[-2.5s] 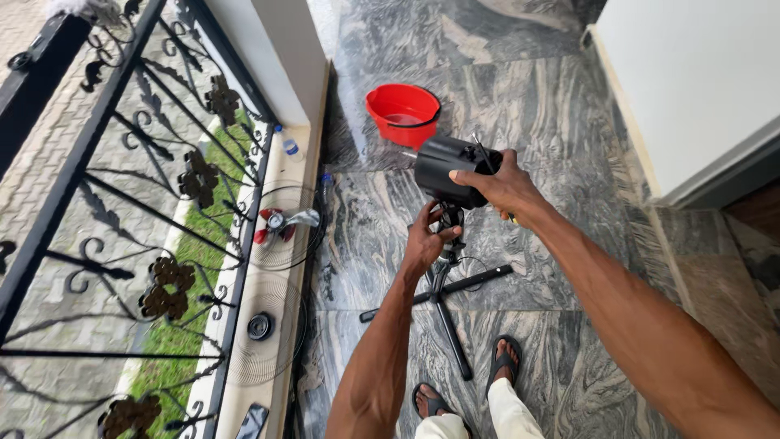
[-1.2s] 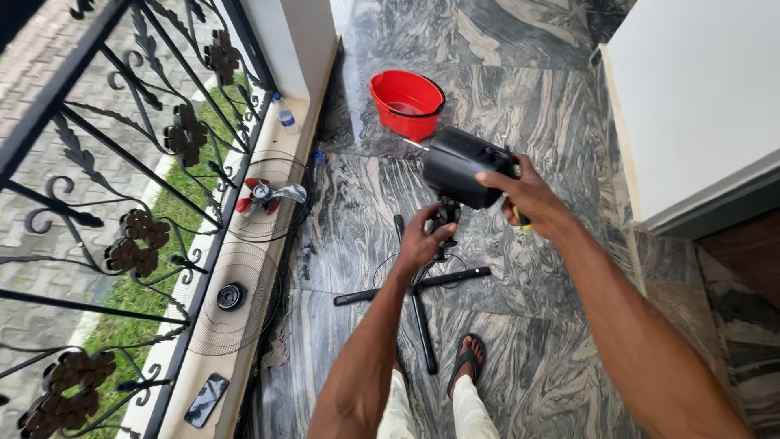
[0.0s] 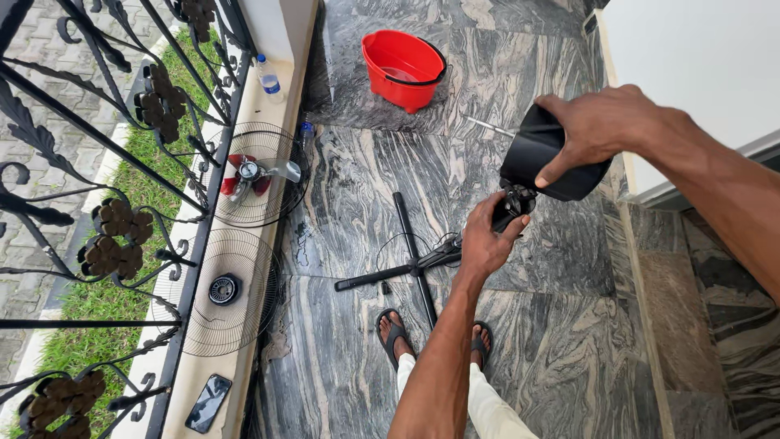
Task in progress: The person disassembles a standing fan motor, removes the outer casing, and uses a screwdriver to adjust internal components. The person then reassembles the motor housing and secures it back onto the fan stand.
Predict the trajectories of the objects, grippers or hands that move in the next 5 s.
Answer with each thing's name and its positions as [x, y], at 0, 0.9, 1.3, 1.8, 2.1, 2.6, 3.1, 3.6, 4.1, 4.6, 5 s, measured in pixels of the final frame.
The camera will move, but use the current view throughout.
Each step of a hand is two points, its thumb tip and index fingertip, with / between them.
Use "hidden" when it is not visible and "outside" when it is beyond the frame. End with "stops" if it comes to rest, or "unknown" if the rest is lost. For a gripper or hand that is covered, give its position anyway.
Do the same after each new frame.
black standing fan with exposed motor: [540, 168] [542, 173] [548, 196] [558, 214] [562, 227] [560, 225] [562, 183] [560, 166] [560, 167] [554, 196] [554, 221]
black and yellow screwdriver: hidden [557, 136] [571, 181] [589, 235] [593, 261] [594, 260] [603, 146] [597, 110] [598, 113] [593, 181] [581, 244]
left hand: [526, 220]/[501, 193] [526, 223]/[502, 197] [527, 224]/[506, 197] [524, 230]/[511, 200] [526, 240]/[515, 205] [526, 240]/[513, 206] [531, 235]/[513, 198] [536, 233]/[514, 197] [536, 232]/[515, 197] [530, 232]/[512, 195] [521, 234]/[507, 195]
right hand: [546, 189]/[549, 108] [556, 189]/[551, 112] [551, 217]/[585, 134] [554, 259]/[619, 183] [553, 275]/[622, 208] [558, 272]/[621, 204] [580, 198]/[612, 129] [581, 169]/[599, 111] [584, 172]/[601, 115] [565, 216]/[616, 151] [552, 265]/[612, 200]

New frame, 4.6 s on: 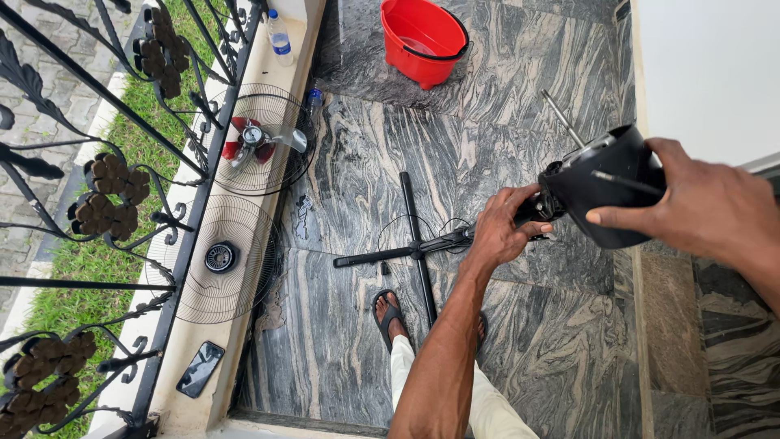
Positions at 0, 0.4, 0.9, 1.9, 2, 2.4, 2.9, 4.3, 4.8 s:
black standing fan with exposed motor: [585, 195] [582, 222] [559, 220] [479, 213] [481, 222] [472, 226] [475, 285] [485, 345] [520, 402]
black and yellow screwdriver: [631, 184] [610, 251] [712, 267] [743, 115] [714, 88] [591, 22] [487, 29] [409, 314] [449, 417]
left hand: [553, 230]/[537, 188] [542, 231]/[532, 189] [542, 216]/[519, 189] [491, 204]/[476, 200] [492, 208]/[475, 205] [487, 199]/[466, 202] [478, 229]/[465, 262] [541, 367]/[516, 387] [525, 363]/[571, 399]
right hand: [596, 219]/[661, 154] [576, 270]/[650, 207] [669, 264]/[672, 216] [721, 135]/[698, 122] [698, 106]/[669, 93] [593, 50]/[560, 46] [507, 48]/[483, 58] [438, 324]/[427, 337] [474, 392]/[465, 407]

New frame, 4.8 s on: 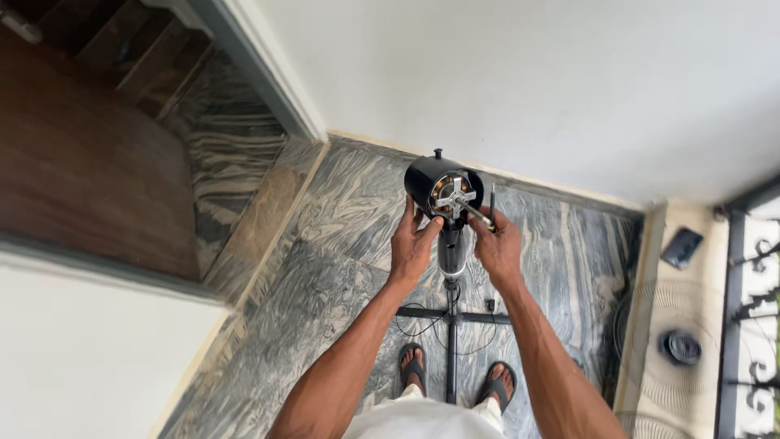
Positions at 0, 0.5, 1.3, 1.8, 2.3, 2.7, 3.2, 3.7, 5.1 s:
black standing fan with exposed motor: [446, 202] [441, 186] [433, 190] [431, 189] [435, 187] [440, 182] [443, 181] [443, 181] [433, 179]
black and yellow screwdriver: [492, 210] [479, 182] [469, 182] [465, 178] [472, 177] [481, 178] stops
left hand: [440, 220]/[409, 193] [425, 194]/[403, 177] [413, 201]/[396, 179] [411, 199]/[394, 176] [423, 200]/[396, 178] [431, 198]/[401, 176] [437, 199]/[405, 175] [436, 200]/[404, 176] [423, 199]/[403, 170]
right hand: [473, 217]/[475, 212] [467, 190]/[465, 195] [459, 196]/[457, 201] [456, 193]/[453, 198] [461, 190]/[458, 197] [468, 189]/[465, 194] [471, 186]/[469, 191] [470, 187]/[466, 193] [467, 201]/[459, 185]

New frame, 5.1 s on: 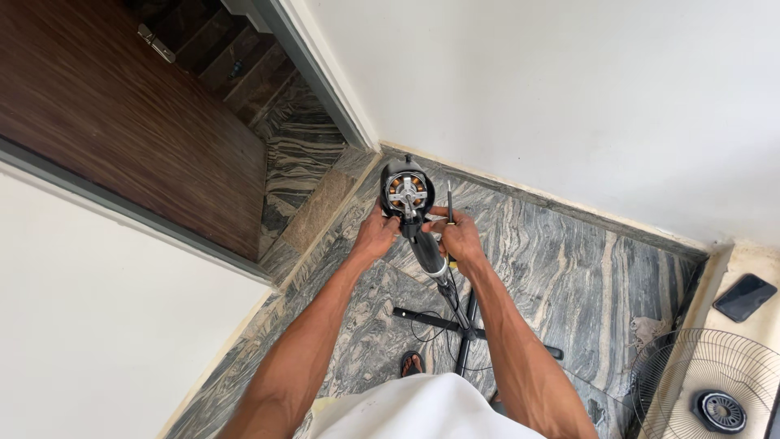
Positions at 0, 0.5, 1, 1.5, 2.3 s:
black standing fan with exposed motor: [408, 202] [406, 207] [405, 212] [418, 217] [433, 233]
black and yellow screwdriver: [450, 211] [451, 215] [449, 215] [459, 223] [477, 241]
left hand: [397, 220]/[385, 192] [395, 226]/[386, 200] [394, 231]/[387, 206] [403, 238]/[382, 208] [424, 258]/[399, 226]
right hand: [434, 227]/[431, 212] [436, 229]/[431, 218] [431, 228]/[430, 226] [440, 233]/[440, 233] [459, 250]/[456, 253]

